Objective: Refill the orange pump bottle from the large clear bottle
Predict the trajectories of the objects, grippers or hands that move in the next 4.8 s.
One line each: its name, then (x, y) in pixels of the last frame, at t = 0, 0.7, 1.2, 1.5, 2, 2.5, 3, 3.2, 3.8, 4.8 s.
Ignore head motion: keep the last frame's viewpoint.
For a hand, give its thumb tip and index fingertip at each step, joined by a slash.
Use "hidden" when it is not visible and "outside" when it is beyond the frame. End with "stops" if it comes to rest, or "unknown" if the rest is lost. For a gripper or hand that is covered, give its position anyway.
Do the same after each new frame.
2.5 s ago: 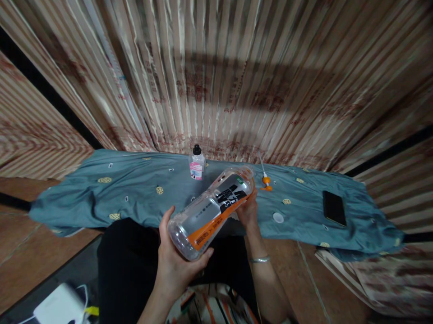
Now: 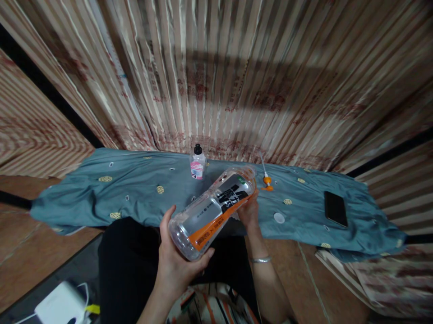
left hand: (207, 242)/(173, 207) (208, 242)/(173, 207) (208, 242)/(173, 207) (208, 243)/(174, 207) (208, 242)/(174, 207) (208, 243)/(173, 207) (215, 247)/(169, 207) (216, 253)/(168, 208) (211, 255)/(172, 211) (211, 248)/(180, 217)

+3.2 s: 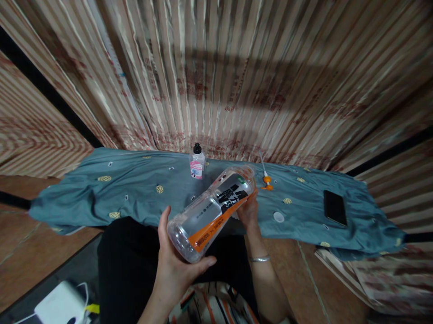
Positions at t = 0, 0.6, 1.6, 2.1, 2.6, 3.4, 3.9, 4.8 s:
left hand: (215, 252)/(167, 208) (211, 254)/(171, 211) (210, 247)/(180, 217) (208, 248)/(180, 217) stops

